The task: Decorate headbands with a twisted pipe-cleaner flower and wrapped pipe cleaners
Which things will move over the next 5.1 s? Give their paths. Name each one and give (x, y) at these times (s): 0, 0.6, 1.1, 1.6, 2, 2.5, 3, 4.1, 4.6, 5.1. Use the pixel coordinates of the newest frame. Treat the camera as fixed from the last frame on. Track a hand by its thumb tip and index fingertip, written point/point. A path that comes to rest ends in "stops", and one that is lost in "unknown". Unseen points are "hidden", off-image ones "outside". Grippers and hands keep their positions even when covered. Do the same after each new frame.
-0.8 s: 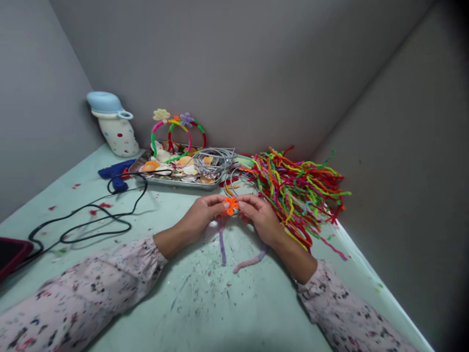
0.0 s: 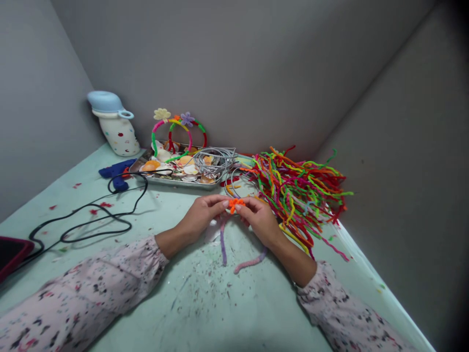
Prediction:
left hand: (231, 204)/(236, 204) (233, 207)/(230, 202) (233, 206)/(231, 206) (231, 205)/(228, 204) (233, 203)/(231, 210) (233, 206)/(231, 207) (235, 204)/(237, 207) (236, 199)/(233, 208) (245, 208)/(238, 204) (242, 210)/(238, 205)
right hand: (237, 206)/(234, 207) (237, 207)/(234, 206) (233, 206)/(231, 206) (233, 207)/(230, 207) (231, 207)/(233, 205) (232, 209)/(231, 204) (239, 199)/(235, 204) stops

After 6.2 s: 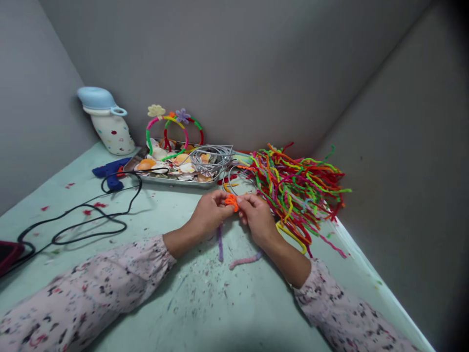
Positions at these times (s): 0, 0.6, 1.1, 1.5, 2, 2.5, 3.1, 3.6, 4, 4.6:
orange pipe-cleaner flower: (232, 202) (232, 200) (232, 199) (231, 202) (234, 210) (237, 219) (237, 222) (237, 220) (238, 222) (238, 226)
left hand: (237, 208)/(235, 202) (236, 207)/(231, 198) (236, 201)/(234, 198) (233, 199)/(231, 200) (237, 206)/(238, 208) (243, 215)/(241, 219) (247, 220)/(244, 226) (244, 222)/(244, 224) (242, 227)/(240, 229) (241, 229)/(241, 233)
right hand: (238, 198)/(237, 203) (239, 197)/(237, 204) (238, 198)/(237, 201) (236, 202)/(234, 207) (237, 199)/(233, 200) (240, 209)/(235, 209) (241, 217)/(238, 219) (243, 213)/(234, 214) (240, 222)/(237, 219) (242, 224)/(241, 226)

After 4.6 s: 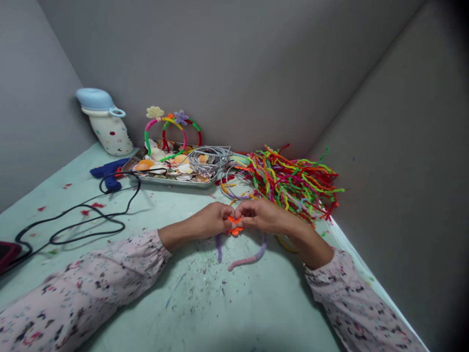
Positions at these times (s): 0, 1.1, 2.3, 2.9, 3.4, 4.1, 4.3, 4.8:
orange pipe-cleaner flower: (235, 225) (232, 201) (231, 206) (231, 207) (231, 210) (231, 213) (231, 213) (232, 205)
left hand: (239, 227)/(238, 231) (234, 203)/(234, 196) (233, 203)/(231, 206) (234, 206)/(232, 209) (232, 206)/(230, 212) (230, 208)/(230, 212) (230, 208)/(229, 212) (234, 201)/(234, 204)
right hand: (240, 222)/(238, 224) (235, 205)/(235, 204) (235, 204)/(233, 205) (234, 207)/(235, 208) (234, 207)/(234, 208) (234, 210)/(232, 212) (234, 210)/(232, 212) (237, 197)/(234, 198)

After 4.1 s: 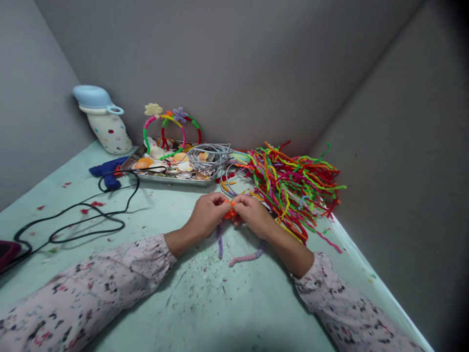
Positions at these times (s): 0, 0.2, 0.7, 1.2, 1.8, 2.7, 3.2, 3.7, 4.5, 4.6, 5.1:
orange pipe-cleaner flower: (231, 211) (231, 211) (232, 203) (232, 208) (230, 203) (229, 197) (228, 200) (230, 198) (230, 200) (230, 200) (230, 204)
left hand: (230, 207)/(230, 210) (230, 206)/(230, 210) (234, 199)/(234, 202) (233, 203)/(233, 209) (234, 205)/(235, 206) (232, 194)/(235, 198) (233, 197)/(232, 203) (234, 196)/(233, 200) (232, 196)/(234, 202) stops
right hand: (234, 208)/(232, 210) (234, 208)/(232, 210) (237, 195)/(234, 196) (234, 199)/(233, 203) (235, 198)/(231, 194) (234, 202)/(224, 199) (231, 205)/(227, 211) (236, 198)/(236, 202) (239, 196)/(237, 202) (238, 196)/(237, 204) (238, 197)/(238, 206)

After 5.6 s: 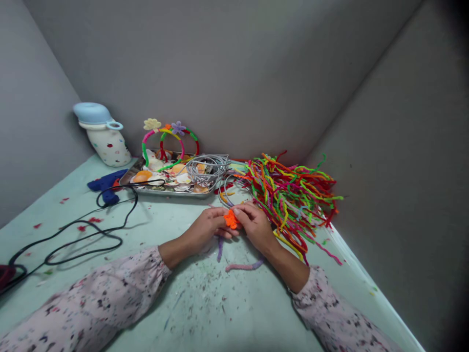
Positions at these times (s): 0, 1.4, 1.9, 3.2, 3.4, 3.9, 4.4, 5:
orange pipe-cleaner flower: (231, 219) (226, 206) (227, 209) (226, 209) (226, 210) (230, 220) stops
left hand: (234, 223)/(238, 223) (230, 208)/(229, 209) (230, 210)/(228, 213) (229, 216)/(231, 213) (228, 215)/(230, 213) (237, 224)/(236, 223) (236, 217)/(236, 221) (234, 214)/(233, 221)
right hand: (236, 211)/(231, 213) (232, 214)/(231, 215) (233, 215)/(231, 217) (232, 220)/(225, 216) (232, 221)/(226, 217) (234, 214)/(232, 213) (240, 207)/(236, 212) (236, 210)/(234, 214)

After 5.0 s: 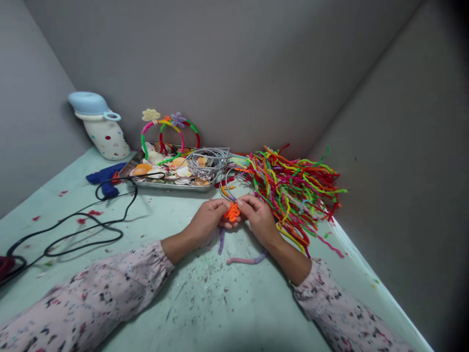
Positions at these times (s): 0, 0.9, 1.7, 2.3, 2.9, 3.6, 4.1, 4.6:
orange pipe-cleaner flower: (233, 212) (233, 214) (233, 215) (232, 208) (233, 208) (232, 206) (226, 200) (226, 202)
short pale green pipe-cleaner piece: (328, 234) (328, 234) (328, 234) (328, 234) (331, 235) (317, 219) (236, 210) (235, 215)
left hand: (236, 206)/(235, 213) (238, 209)/(236, 217) (240, 207)/(237, 215) (240, 211)/(239, 209) (240, 211)/(239, 211) (239, 215)/(238, 205) (237, 211)/(232, 201) (236, 212)/(230, 203)
right hand: (238, 203)/(235, 206) (237, 205)/(235, 207) (236, 205)/(234, 210) (246, 200)/(243, 199) (340, 239)/(337, 243) (316, 217)/(315, 221) (242, 209)/(241, 211) (240, 217)/(237, 217)

